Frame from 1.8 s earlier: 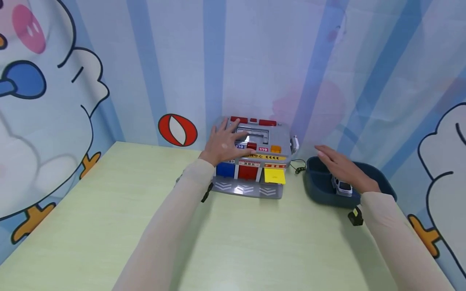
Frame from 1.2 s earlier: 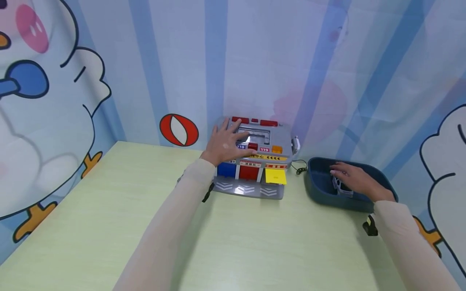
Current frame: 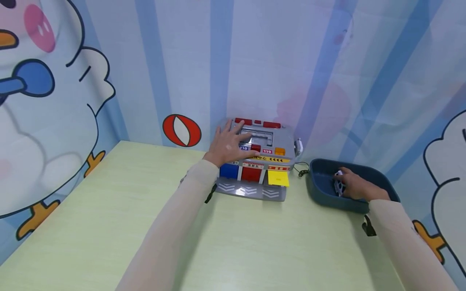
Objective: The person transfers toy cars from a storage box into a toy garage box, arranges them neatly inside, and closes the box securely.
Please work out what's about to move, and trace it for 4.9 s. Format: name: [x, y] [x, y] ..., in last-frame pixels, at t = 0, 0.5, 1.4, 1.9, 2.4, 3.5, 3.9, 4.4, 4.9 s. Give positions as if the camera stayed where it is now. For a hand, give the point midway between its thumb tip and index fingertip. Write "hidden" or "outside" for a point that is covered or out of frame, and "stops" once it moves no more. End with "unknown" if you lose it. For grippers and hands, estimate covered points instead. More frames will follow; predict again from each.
white toy car: [339, 184] [339, 185] [343, 179] [342, 178] [329, 182] [306, 202] [296, 205] [283, 207] [277, 204]
right hand: [329, 183] [329, 183] [330, 178] [327, 177] [314, 182] [293, 202] [286, 206] [273, 207] [269, 204]

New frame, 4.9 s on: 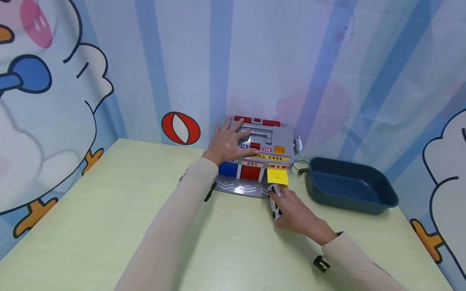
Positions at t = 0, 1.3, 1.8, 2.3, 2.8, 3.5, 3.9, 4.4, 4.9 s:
white toy car: [276, 202] [271, 192] [270, 188] [269, 187] [270, 186] [270, 185] [270, 183] hidden hidden
right hand: [268, 203] [263, 193] [270, 188] [268, 194] [270, 195] [265, 197] [263, 196] [263, 190] [263, 189]

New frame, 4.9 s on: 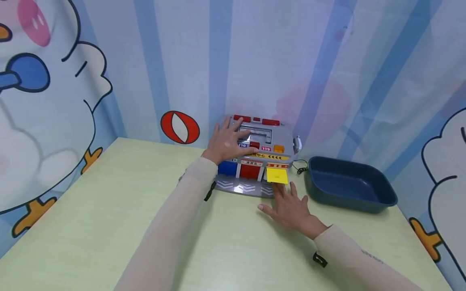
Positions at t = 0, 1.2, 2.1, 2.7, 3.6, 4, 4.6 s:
right hand: [262, 189] [270, 183] [258, 195] [258, 194] unknown

